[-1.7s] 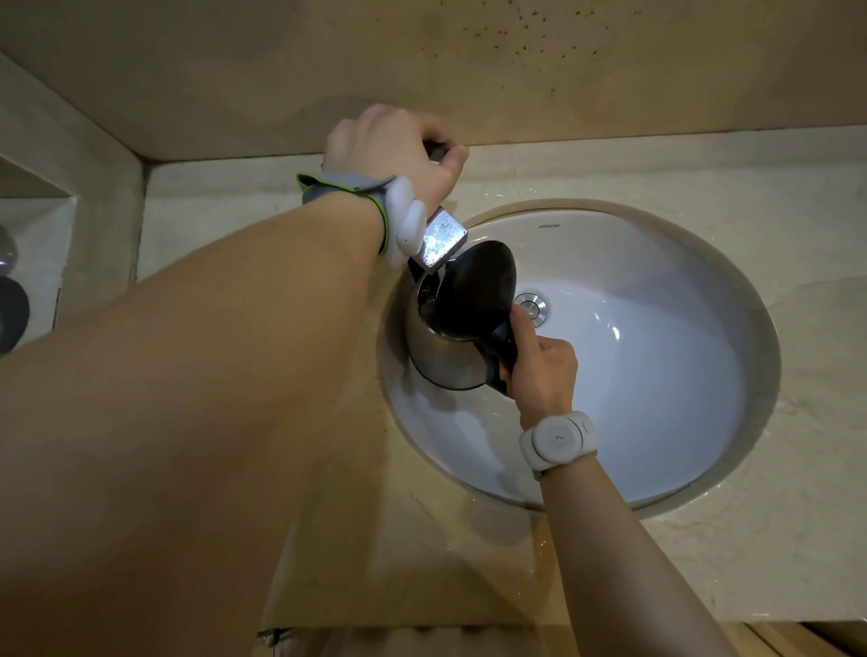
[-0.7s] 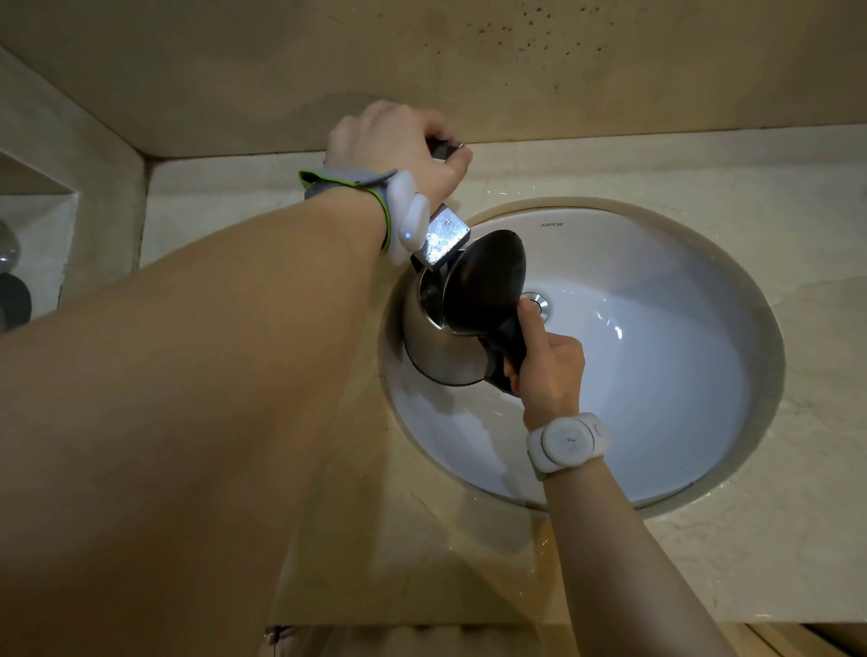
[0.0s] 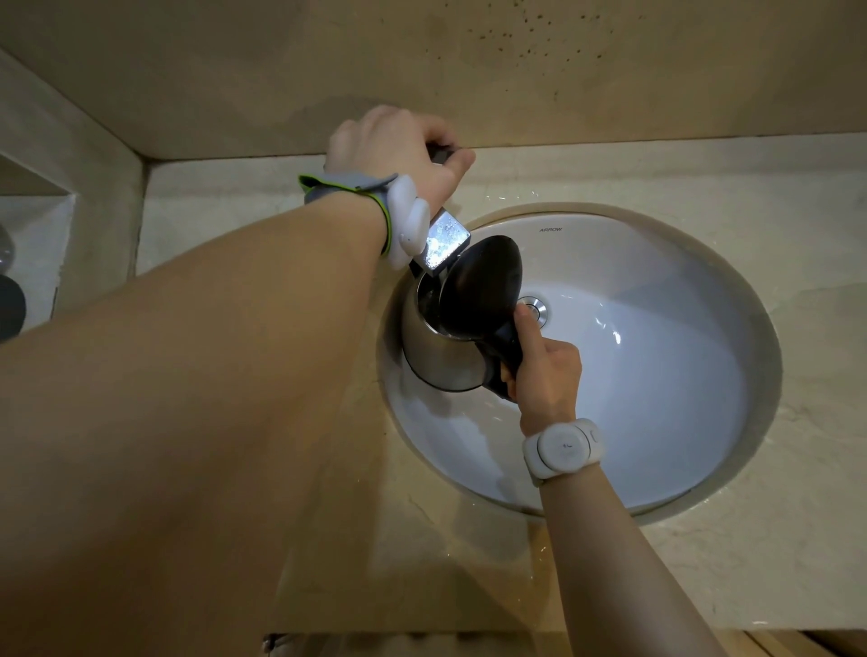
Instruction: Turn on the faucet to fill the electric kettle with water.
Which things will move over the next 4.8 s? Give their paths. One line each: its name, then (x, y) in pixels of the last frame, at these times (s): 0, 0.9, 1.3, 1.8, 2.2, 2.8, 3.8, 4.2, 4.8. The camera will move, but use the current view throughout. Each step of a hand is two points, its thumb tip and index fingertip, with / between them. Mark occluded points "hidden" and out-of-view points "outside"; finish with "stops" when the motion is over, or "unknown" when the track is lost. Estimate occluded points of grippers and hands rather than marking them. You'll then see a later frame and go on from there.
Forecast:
right hand: (519, 307)/(512, 371) (515, 306)/(509, 369) (516, 304)/(508, 373) (526, 305)/(511, 367) (526, 307)/(515, 366) (519, 297)/(498, 352) (522, 292)/(518, 360) (522, 288)/(518, 353) (523, 286)/(523, 354)

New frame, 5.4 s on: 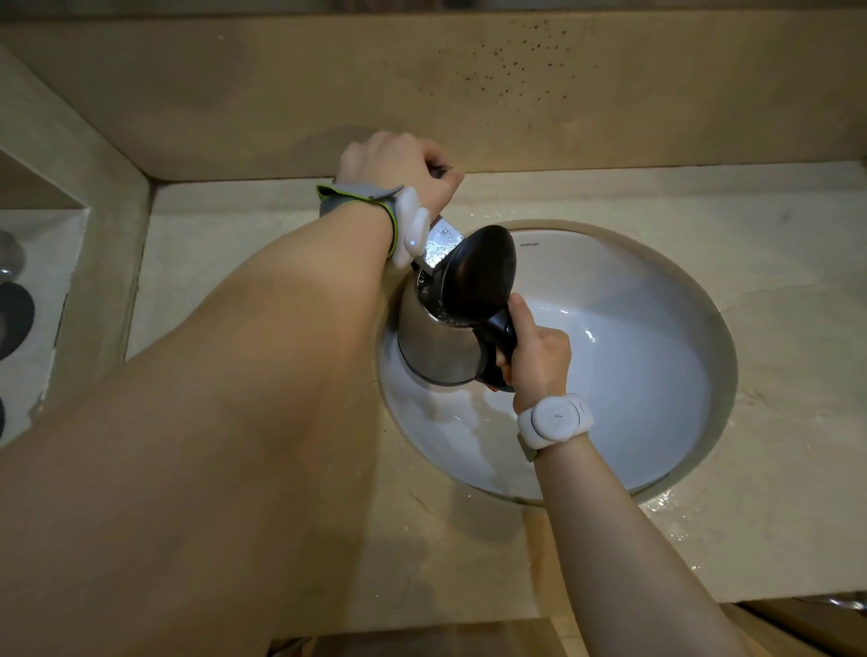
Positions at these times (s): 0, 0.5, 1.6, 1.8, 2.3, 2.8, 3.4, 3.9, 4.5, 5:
right hand: (513, 295)/(512, 358) (512, 295)/(513, 355) (509, 298)/(501, 357) (510, 300)/(504, 355) (506, 301)/(508, 359) (504, 301)/(504, 366) (503, 301)/(497, 362) (504, 300)/(498, 354) stops

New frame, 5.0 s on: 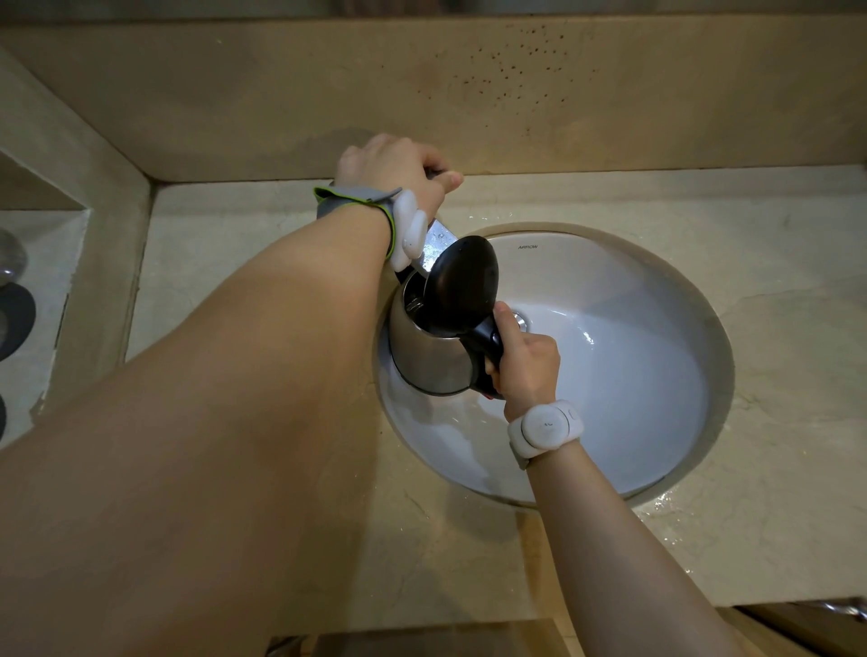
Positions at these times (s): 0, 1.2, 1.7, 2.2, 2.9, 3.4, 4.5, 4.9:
left hand: (456, 164)/(443, 176) (457, 166)/(442, 179) (457, 165)/(442, 179) (460, 168)/(441, 181) (464, 169)/(441, 180) (464, 167)/(442, 179) (437, 144)/(434, 175) (437, 143)/(433, 173)

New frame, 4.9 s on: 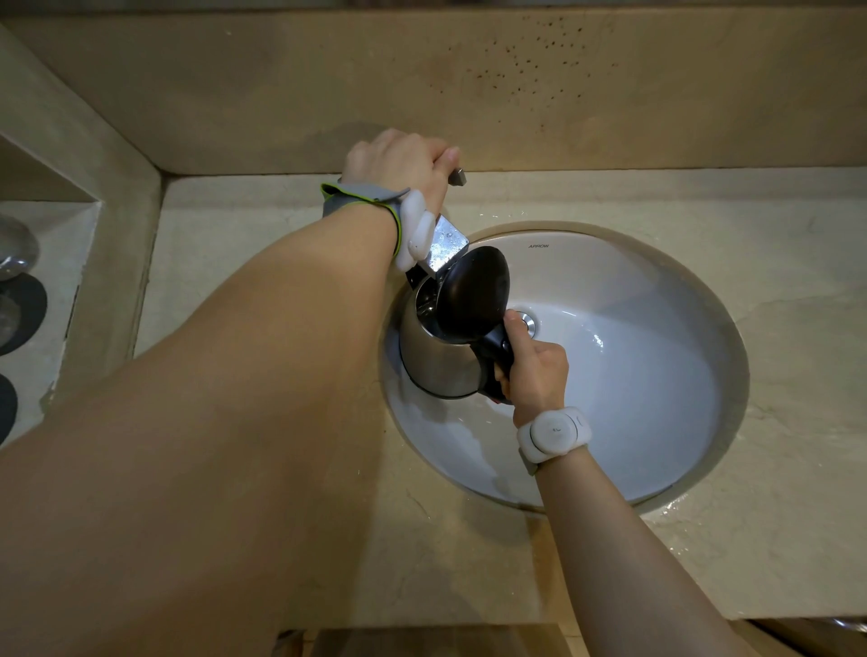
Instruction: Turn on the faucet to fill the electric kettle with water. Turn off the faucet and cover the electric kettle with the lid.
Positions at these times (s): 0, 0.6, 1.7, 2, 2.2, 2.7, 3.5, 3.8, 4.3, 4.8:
stainless steel electric kettle with black lid: (447, 335) (448, 335) (449, 336) (454, 337) (467, 340) (548, 344) (762, 421) (848, 535) outside outside
chrome faucet handle: (455, 177) (456, 177) (454, 184) (453, 184) (450, 186) (443, 185) (430, 183) stops
left hand: (447, 140)/(443, 170) (446, 143)/(443, 173) (449, 144)/(440, 182) (447, 144)/(441, 181) (444, 149)/(443, 181) (454, 154)/(445, 181) (740, 257)/(710, 313) outside/(799, 398) outside/(839, 528) outside/(845, 560)
right hand: (506, 311)/(500, 370) (508, 311)/(502, 369) (510, 314)/(508, 369) (515, 314)/(510, 371) (533, 317)/(525, 380) (622, 323)/(612, 397) outside outside outside outside

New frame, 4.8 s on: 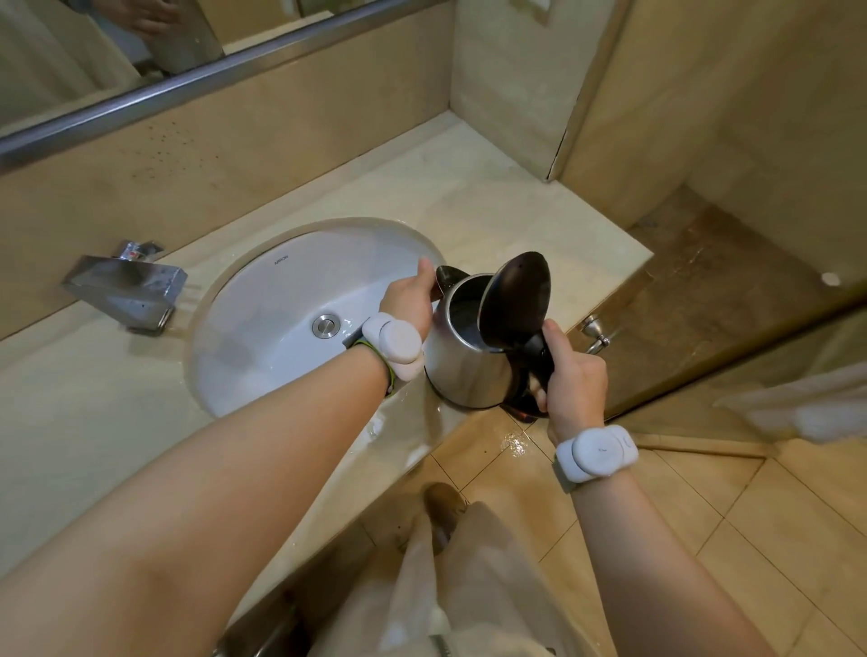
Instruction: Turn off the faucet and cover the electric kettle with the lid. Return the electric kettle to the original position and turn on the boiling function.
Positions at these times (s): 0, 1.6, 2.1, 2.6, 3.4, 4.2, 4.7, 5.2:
stainless steel electric kettle with black lid: (475, 341) hidden hidden (491, 352) (509, 350) outside hidden hidden

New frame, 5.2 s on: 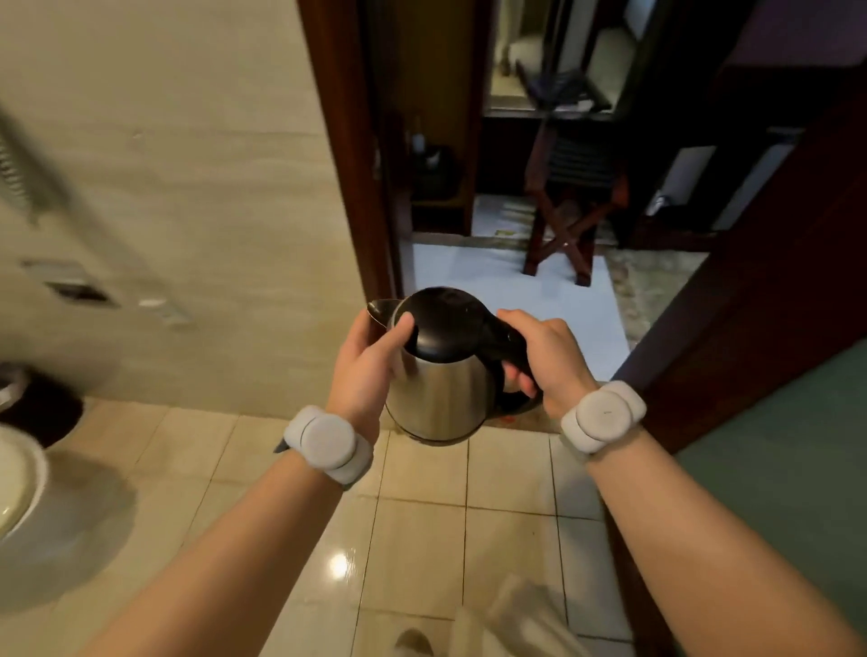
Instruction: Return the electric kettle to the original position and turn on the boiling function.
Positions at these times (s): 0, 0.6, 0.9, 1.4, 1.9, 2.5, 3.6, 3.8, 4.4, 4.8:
stainless steel electric kettle with black lid: (442, 366) (575, 162) (600, 104) (646, 29) (742, 9) outside outside outside outside outside
left hand: (410, 317)/(416, 311) (558, 124)/(560, 126) (592, 62)/(594, 66) outside outside outside outside outside outside outside
right hand: (500, 311)/(495, 355) (623, 126)/(616, 155) (651, 70)/(638, 95) (696, 3)/(683, 22) outside/(774, 0) outside outside outside outside outside

